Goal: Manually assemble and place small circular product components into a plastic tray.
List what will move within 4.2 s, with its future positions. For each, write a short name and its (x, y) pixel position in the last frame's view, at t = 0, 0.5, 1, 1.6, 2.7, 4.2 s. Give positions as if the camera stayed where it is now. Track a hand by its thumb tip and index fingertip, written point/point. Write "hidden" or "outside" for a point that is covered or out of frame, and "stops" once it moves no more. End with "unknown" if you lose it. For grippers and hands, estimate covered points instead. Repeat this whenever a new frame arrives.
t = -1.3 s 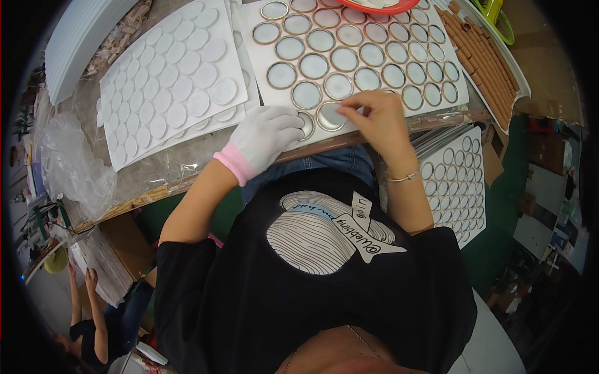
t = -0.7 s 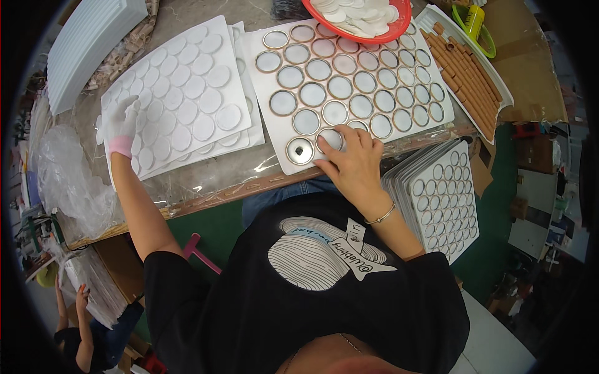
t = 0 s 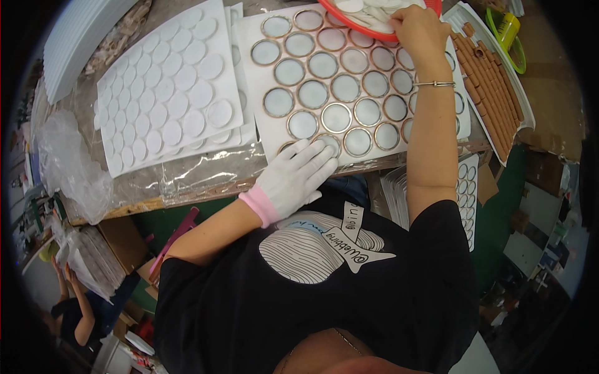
white tray of metal-rimmed round lids: (358, 86) (358, 86) (358, 86) (358, 86) (358, 86) (375, 98)
red bowl of white discs: (376, 13) (376, 13) (376, 13) (376, 13) outside outside
white tray of brown rolls: (490, 86) (490, 86) (490, 86) (490, 86) (493, 89) (489, 104)
left hand: (316, 198)/(334, 161) (287, 171)/(267, 131) (278, 158)/(268, 126) (281, 167)/(289, 141) outside (274, 59)/(258, 31)
right hand: (398, 23)/(402, 25) (310, 143)/(315, 139) (295, 164)/(298, 146) (298, 184)/(298, 152) (470, 113)/(479, 108) (485, 111)/(475, 106)

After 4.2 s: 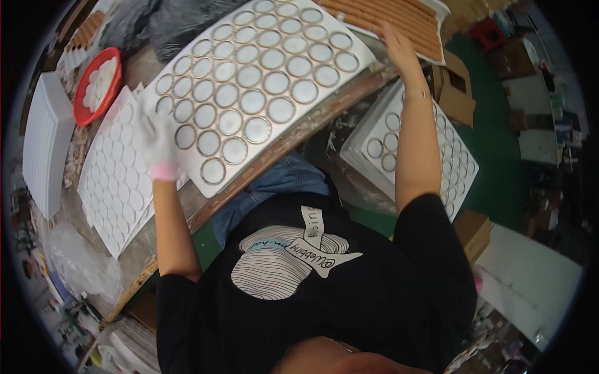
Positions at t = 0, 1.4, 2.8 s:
white tray of metal-rimmed round lids: (249, 86) (293, 77) (424, 151)
left hand: (165, 110)/(150, 97) (170, 88)/(187, 76) (405, 140)/(410, 109)
right hand: (383, 25)/(376, 30) (396, 37)/(394, 41) (450, 155)/(464, 152)

